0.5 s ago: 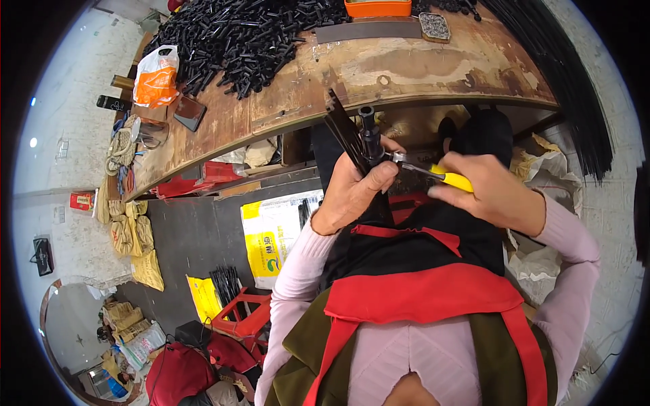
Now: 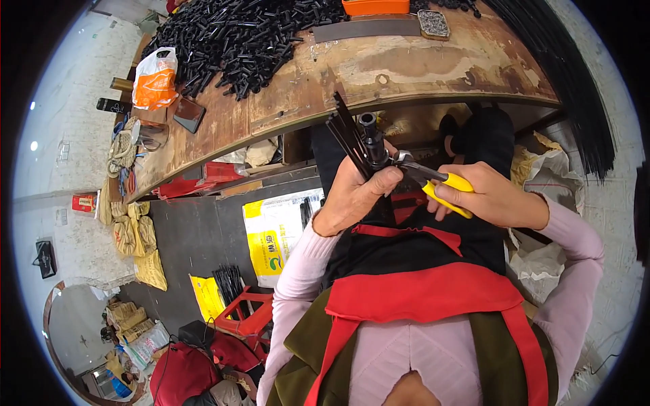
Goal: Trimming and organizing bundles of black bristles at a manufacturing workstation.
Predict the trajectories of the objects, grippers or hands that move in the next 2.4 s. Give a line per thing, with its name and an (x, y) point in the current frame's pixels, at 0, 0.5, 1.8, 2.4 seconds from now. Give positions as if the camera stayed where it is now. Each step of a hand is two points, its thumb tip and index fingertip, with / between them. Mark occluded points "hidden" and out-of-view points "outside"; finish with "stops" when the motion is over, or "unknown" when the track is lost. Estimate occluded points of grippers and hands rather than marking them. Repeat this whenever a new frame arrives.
black rod bundle with plastic tube hub: (371, 154) (356, 117) (376, 142) (393, 158)
yellow-handled cutting pliers: (429, 180) (443, 99) (466, 107) (477, 147)
left hand: (398, 170)/(396, 159) (384, 127)/(380, 103) (388, 154)/(405, 126) (394, 170)/(421, 144)
right hand: (434, 192)/(435, 198) (451, 100)/(448, 86) (423, 148)/(427, 141) (424, 173)/(431, 158)

